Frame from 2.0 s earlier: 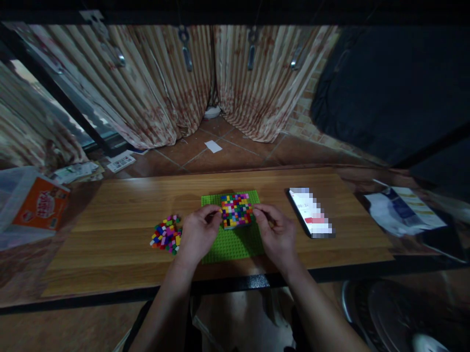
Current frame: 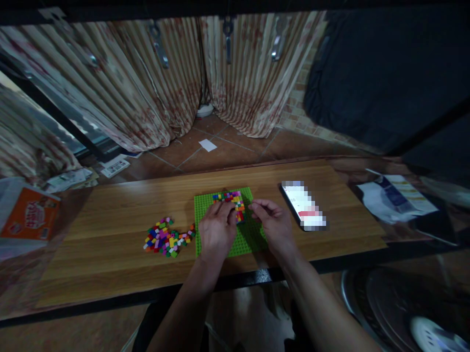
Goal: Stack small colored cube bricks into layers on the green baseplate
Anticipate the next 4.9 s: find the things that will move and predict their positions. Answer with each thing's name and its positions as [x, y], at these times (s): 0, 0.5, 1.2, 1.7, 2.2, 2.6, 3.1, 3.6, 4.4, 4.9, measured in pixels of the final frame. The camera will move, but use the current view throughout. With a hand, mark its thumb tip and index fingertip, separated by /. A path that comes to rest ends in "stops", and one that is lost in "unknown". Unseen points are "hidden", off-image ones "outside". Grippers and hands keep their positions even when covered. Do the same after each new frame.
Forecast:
small dark green cube brick: [250, 205] [248, 207] [249, 206] [242, 206] [239, 209] [233, 209] [235, 209] hidden hidden hidden
left hand: [233, 211]/[236, 209] [235, 212]/[240, 213] [235, 213]/[241, 213] [236, 214]/[236, 202] [236, 215]/[243, 211] [233, 213]/[238, 207] [233, 210]/[237, 208] [230, 213]/[229, 210] [230, 214]/[235, 214] [218, 216]/[224, 209]
right hand: [252, 204]/[252, 203] [252, 203]/[251, 204] [250, 202]/[248, 206] [245, 204]/[242, 206] [239, 212]/[239, 200] [250, 204]/[246, 202] [249, 205]/[245, 204] [250, 209]/[238, 206] [245, 214]/[232, 212] [244, 216]/[233, 212]

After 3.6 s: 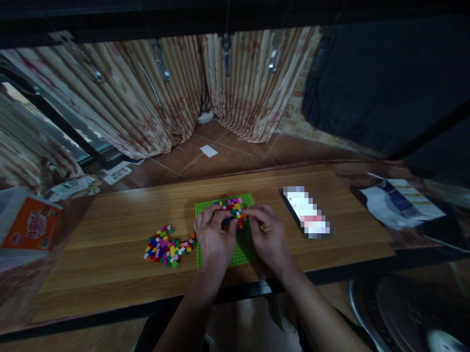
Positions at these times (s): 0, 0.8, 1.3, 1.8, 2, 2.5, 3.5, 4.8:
left hand: [232, 220]/[231, 217] [232, 222]/[237, 221] [220, 224]/[225, 216] [185, 233]/[194, 227] [189, 237]/[196, 238] [189, 232]/[195, 237] [227, 222]/[230, 208] [229, 221]/[232, 203]
right hand: [252, 217]/[240, 213] [247, 221]/[234, 219] [246, 223]/[235, 220] [259, 219]/[251, 215] [256, 219]/[247, 216] [251, 219]/[242, 216] stops

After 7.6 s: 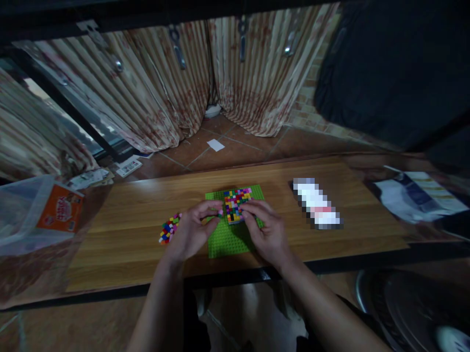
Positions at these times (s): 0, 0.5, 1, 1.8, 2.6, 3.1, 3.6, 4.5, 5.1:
small pink cube brick: [221, 212] [236, 210] [237, 210] [228, 215] [229, 216] [226, 210] [231, 210] hidden hidden
left hand: [219, 218]/[223, 208] [234, 216]/[237, 199] [239, 216]/[238, 204] [230, 220]/[237, 213] [230, 221]/[236, 209] [225, 213]/[229, 208] [229, 210]/[235, 207] [233, 209]/[235, 201] [231, 210]/[235, 201]
right hand: [246, 214]/[236, 209] [238, 213]/[233, 211] [241, 213]/[236, 212] [242, 210]/[236, 208] [245, 205]/[242, 202] [244, 204]/[241, 202] [244, 203]/[240, 199] [243, 205]/[244, 194] [242, 205]/[243, 193]

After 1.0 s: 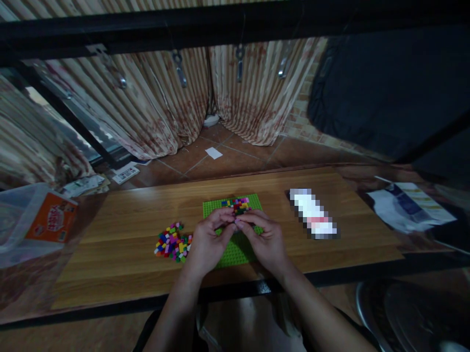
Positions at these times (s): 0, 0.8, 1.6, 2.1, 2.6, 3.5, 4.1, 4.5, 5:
small pink cube brick: [236, 221] [227, 225] [227, 226] [224, 220] [229, 221] hidden hidden hidden hidden
left hand: [237, 226]/[236, 215] [228, 230]/[235, 223] [228, 231]/[234, 219] [223, 223]/[227, 218] [227, 221]/[234, 217] [231, 219]/[233, 211] [230, 220]/[233, 211] [229, 220]/[234, 212] [225, 219]/[227, 209]
right hand: [239, 223]/[234, 222] [240, 220]/[234, 218] [243, 215]/[241, 212] [242, 214]/[239, 212] [242, 214]/[239, 209] [242, 215]/[242, 204] stops

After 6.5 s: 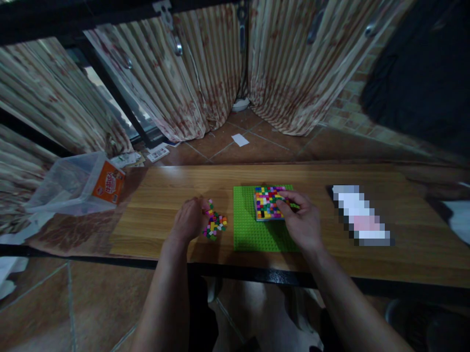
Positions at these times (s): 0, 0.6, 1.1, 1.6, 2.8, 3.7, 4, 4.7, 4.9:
small yellow cube brick: hidden [241, 204] [257, 202] [254, 201] hidden hidden hidden [254, 205] [255, 203]
small magenta cube brick: hidden [245, 208] hidden hidden [262, 222] [263, 223] [263, 222] [258, 211] [256, 211]
left hand: [205, 215]/[209, 214] [247, 208]/[245, 206] [261, 207]/[261, 204] [258, 205]/[259, 205] [263, 216]/[267, 207] [262, 217]/[269, 210] [263, 216]/[269, 209] [258, 209]/[260, 197] [257, 209]/[260, 195]
right hand: [278, 201]/[277, 195] [265, 208]/[260, 200] [264, 208]/[259, 205] [265, 207]/[260, 205] [273, 202]/[269, 202] [271, 201]/[268, 197] [271, 201]/[267, 197] [267, 204]/[261, 198] [260, 207]/[255, 204]

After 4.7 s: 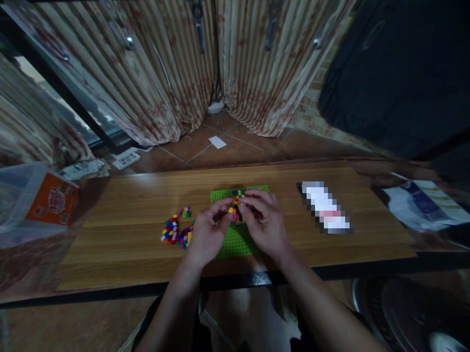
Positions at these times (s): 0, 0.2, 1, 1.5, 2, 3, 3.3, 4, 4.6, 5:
small yellow cube brick: [231, 210] [231, 209] [226, 213] [234, 220] [234, 221] [235, 219] [230, 213] [229, 210] hidden hidden
small magenta cube brick: [235, 216] [234, 217] [230, 220] [236, 227] [237, 227] [237, 226] [232, 220] [228, 218] [233, 226] [234, 226]
left hand: [235, 214]/[237, 201] [234, 214]/[236, 200] [228, 218]/[230, 208] [233, 224]/[240, 214] [234, 225]/[242, 213] [234, 224]/[242, 211] [234, 217]/[237, 210] [229, 217]/[228, 205] [227, 224]/[236, 211] [228, 225]/[240, 210]
right hand: [243, 208]/[237, 203] [237, 213]/[232, 209] [249, 203]/[244, 201] [243, 210]/[239, 209] [245, 206]/[241, 205] [243, 205]/[238, 206] [245, 205]/[240, 204] [231, 213]/[226, 213] [238, 211]/[233, 210] [237, 211]/[234, 211]

